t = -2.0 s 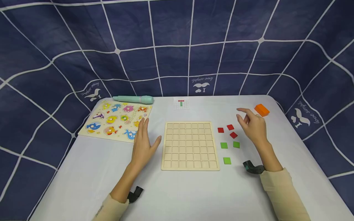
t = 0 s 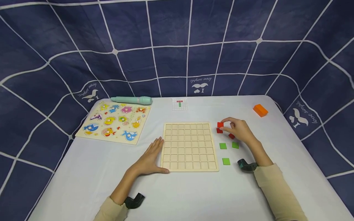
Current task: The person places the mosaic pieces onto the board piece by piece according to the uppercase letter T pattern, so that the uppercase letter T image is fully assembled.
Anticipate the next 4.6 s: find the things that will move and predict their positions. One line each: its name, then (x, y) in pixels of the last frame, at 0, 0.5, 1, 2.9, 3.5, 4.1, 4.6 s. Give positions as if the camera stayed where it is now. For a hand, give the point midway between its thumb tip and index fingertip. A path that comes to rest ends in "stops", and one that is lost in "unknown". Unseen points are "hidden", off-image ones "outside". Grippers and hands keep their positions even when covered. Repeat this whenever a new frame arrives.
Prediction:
red square mosaic tile: (220, 125) (197, 126) (194, 128) (194, 131) stops
right hand: (220, 127) (196, 127) (192, 129) (218, 130) (219, 131) (220, 133) (216, 129)

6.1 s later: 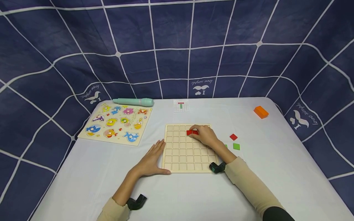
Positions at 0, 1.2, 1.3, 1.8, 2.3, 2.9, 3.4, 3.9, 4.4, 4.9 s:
red square mosaic tile: (233, 137) (233, 137) (233, 137) (233, 137) (233, 137) (234, 136) (233, 134) (202, 128) (184, 129) (182, 133)
right hand: (188, 133) (216, 132) (224, 133) (234, 135) (233, 138) (235, 139) (233, 136) (201, 129) (183, 130) (180, 133)

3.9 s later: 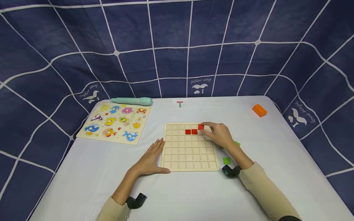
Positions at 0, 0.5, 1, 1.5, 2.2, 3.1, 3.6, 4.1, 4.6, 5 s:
red square mosaic tile: (201, 127) (184, 128) (181, 132) stops
green square mosaic tile: (223, 146) (223, 146) (223, 146) (223, 146) (223, 146) (223, 146) (224, 147) (215, 141) (194, 135) (189, 136)
right hand: (200, 128) (182, 129) (180, 132) (181, 132) (213, 143) (223, 148) (223, 149) (214, 143) (193, 137) (187, 136)

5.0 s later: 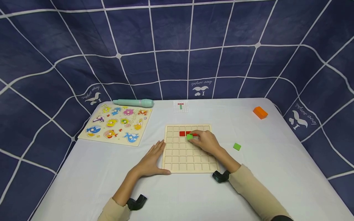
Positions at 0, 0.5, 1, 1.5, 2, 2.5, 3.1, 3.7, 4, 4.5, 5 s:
green square mosaic tile: (237, 147) (237, 147) (237, 147) (237, 147) (237, 147) (237, 146) (237, 144) (211, 142) (197, 144) (190, 145) (189, 145)
right hand: (188, 138) (186, 140) (188, 140) (208, 141) (237, 146) (238, 149) (239, 146) (211, 145) (196, 145) (188, 146) (187, 146)

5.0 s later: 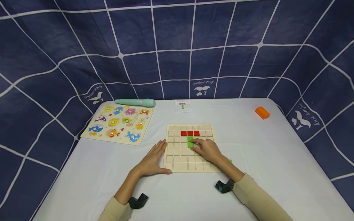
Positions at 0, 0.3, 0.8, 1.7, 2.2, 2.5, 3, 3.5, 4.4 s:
green square mosaic tile: (231, 161) (231, 161) (231, 161) (231, 161) (228, 162) (229, 158) (210, 151) (192, 149) hidden
right hand: (188, 146) (189, 146) (201, 151) (226, 164) (228, 166) (229, 161) (208, 154) (190, 152) unknown

